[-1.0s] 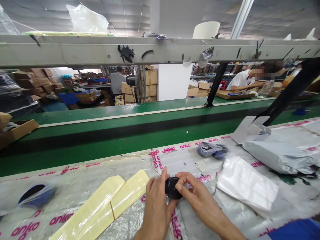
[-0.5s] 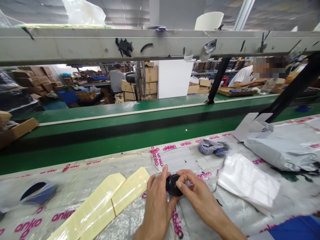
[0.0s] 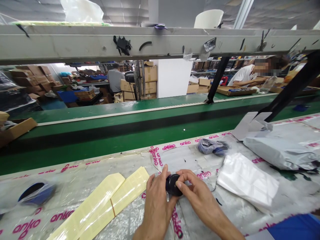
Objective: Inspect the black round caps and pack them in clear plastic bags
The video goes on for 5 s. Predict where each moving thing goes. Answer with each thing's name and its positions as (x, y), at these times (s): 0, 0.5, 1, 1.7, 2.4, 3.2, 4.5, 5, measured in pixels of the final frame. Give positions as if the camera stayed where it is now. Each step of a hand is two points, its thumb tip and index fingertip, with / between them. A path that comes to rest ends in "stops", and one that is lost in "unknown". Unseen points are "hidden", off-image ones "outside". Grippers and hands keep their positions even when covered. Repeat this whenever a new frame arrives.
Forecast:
left hand: (174, 192)/(168, 166) (175, 194)/(168, 166) (177, 194)/(169, 167) (176, 194)/(170, 167) (173, 195)/(169, 167) (170, 202)/(169, 170) unknown
right hand: (179, 181)/(179, 188) (179, 181)/(181, 190) (178, 182)/(180, 191) (179, 181)/(180, 188) (175, 178)/(176, 176) (196, 170)/(189, 171) (239, 196)/(227, 187) (240, 179)/(235, 183)

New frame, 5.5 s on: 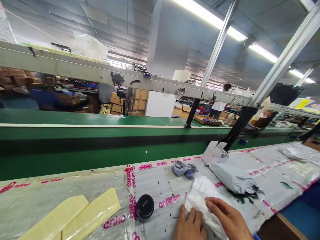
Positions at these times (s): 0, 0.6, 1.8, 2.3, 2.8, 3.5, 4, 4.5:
black round cap: (146, 207) (146, 207) (146, 207) (146, 210) (147, 204) (155, 191) (154, 193) (153, 198)
clear plastic bag: (199, 199) (178, 208) (146, 198) (147, 204) (147, 199) (155, 190) (153, 188) (154, 197)
bagged blue round cap: (179, 168) (179, 168) (179, 168) (179, 168) (179, 168) (179, 168) (179, 168) (173, 172)
left hand: (210, 230)/(210, 224) (180, 227)/(173, 220) (130, 208)/(135, 211) (135, 214)/(133, 213) (131, 213)/(136, 212) (141, 189)/(141, 191) (149, 201)/(144, 169) (154, 200)/(156, 194)

